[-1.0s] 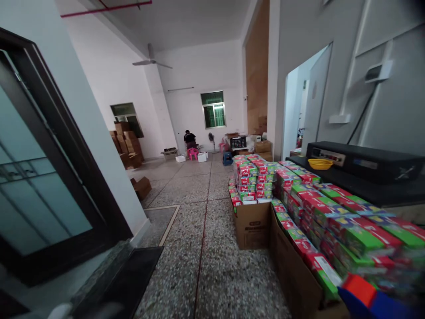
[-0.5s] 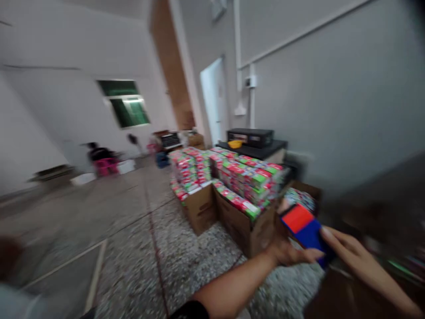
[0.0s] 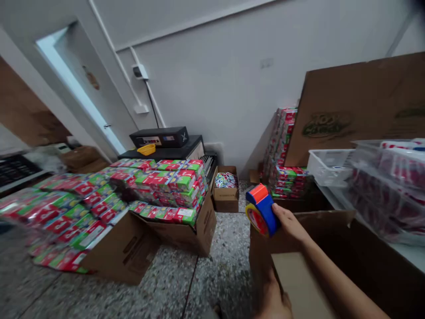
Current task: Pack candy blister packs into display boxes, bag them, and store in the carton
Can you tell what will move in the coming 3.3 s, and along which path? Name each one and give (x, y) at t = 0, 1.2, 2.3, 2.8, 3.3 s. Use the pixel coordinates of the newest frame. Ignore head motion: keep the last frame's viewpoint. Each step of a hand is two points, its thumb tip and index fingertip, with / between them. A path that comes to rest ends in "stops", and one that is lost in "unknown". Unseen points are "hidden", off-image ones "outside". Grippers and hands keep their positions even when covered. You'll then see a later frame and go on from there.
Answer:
blue and orange tape dispenser: (262, 211) (293, 201) (263, 180) stops
right hand: (272, 206)/(266, 216) (281, 184)/(283, 197) (252, 178)/(259, 180) (249, 184)/(256, 184) (252, 184)/(260, 183)

